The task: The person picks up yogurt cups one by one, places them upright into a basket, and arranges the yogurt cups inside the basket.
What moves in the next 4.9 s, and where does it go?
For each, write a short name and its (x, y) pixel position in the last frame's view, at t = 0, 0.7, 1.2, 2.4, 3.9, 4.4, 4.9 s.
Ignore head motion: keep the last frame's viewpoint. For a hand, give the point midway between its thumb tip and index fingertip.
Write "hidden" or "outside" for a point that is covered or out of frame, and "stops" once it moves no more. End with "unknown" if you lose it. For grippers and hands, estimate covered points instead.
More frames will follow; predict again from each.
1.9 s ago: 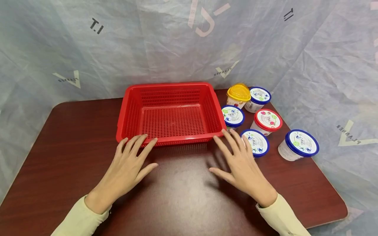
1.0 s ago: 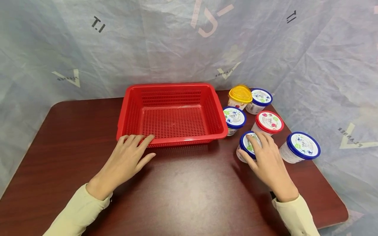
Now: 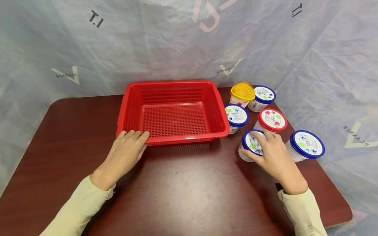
blue-lidded yogurt cup: (253, 146) (253, 146) (254, 146) (257, 134) (239, 111) (230, 105) (216, 100)
right hand: (247, 143) (248, 144) (250, 145) (251, 134) (233, 111) (224, 105) (210, 101)

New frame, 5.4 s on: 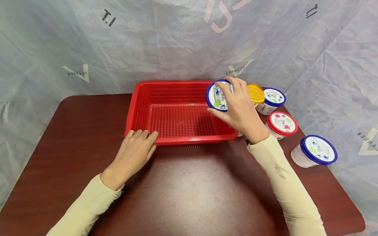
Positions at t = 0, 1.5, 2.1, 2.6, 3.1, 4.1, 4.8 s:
blue-lidded yogurt cup: (221, 96) (207, 103) stops
blue-lidded yogurt cup: (240, 134) (240, 134) (240, 134) (240, 134) (240, 134) (240, 134) (246, 121)
right hand: (213, 98) (204, 105) (204, 103) (210, 106) (225, 107) (241, 107) (237, 113)

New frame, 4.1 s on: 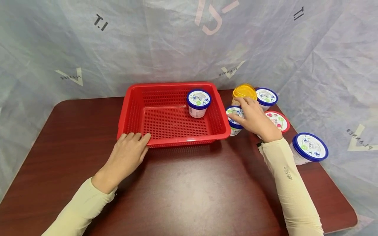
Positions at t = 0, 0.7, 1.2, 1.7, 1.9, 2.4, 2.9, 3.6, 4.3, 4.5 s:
blue-lidded yogurt cup: (235, 120) (235, 121) (236, 120) (241, 115) (240, 113) (242, 110) (245, 103) (244, 102) (240, 99) (235, 99)
right hand: (232, 107) (229, 113) (230, 113) (237, 107) (238, 106) (239, 103) (242, 97) (240, 97) (235, 96) (230, 97)

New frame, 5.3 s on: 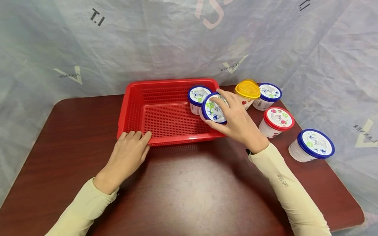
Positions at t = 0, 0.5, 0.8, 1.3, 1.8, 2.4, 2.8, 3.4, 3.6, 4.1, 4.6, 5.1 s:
blue-lidded yogurt cup: (215, 109) (208, 115) (207, 115) (204, 118) stops
yellow-lidded yogurt cup: (246, 94) (246, 94) (246, 94) (246, 94) (246, 94) (246, 94) (246, 94) (246, 94) (246, 94) (246, 94) (239, 95) (238, 95)
right hand: (210, 111) (202, 116) (201, 116) (200, 118) (200, 118) (209, 107) (222, 97) (232, 83) (235, 81) (241, 81) (242, 84) (241, 86)

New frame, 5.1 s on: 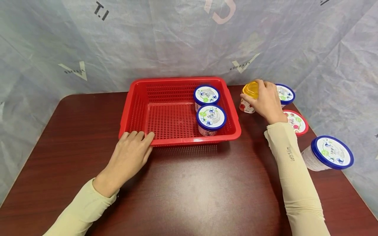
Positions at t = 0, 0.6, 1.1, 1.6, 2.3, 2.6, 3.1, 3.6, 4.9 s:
yellow-lidded yogurt cup: (250, 97) (251, 96) (252, 96) (253, 96) (253, 89) (253, 86) (255, 82) (255, 78) (235, 78)
right hand: (250, 86) (248, 88) (246, 90) (247, 91) (248, 82) (248, 79) (250, 77) (251, 73) (232, 80)

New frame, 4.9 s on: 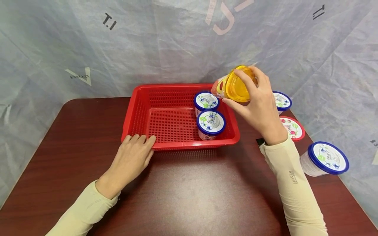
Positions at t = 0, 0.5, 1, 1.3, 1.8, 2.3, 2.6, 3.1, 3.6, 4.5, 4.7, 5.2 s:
yellow-lidded yogurt cup: (235, 85) (232, 86) (212, 89) (196, 90) (187, 92) (177, 96) (172, 96) (178, 103) (179, 104) stops
right hand: (231, 86) (227, 88) (206, 93) (190, 94) (180, 96) (168, 94) (164, 94) (170, 103) (174, 103) (197, 104) (205, 106) (223, 100)

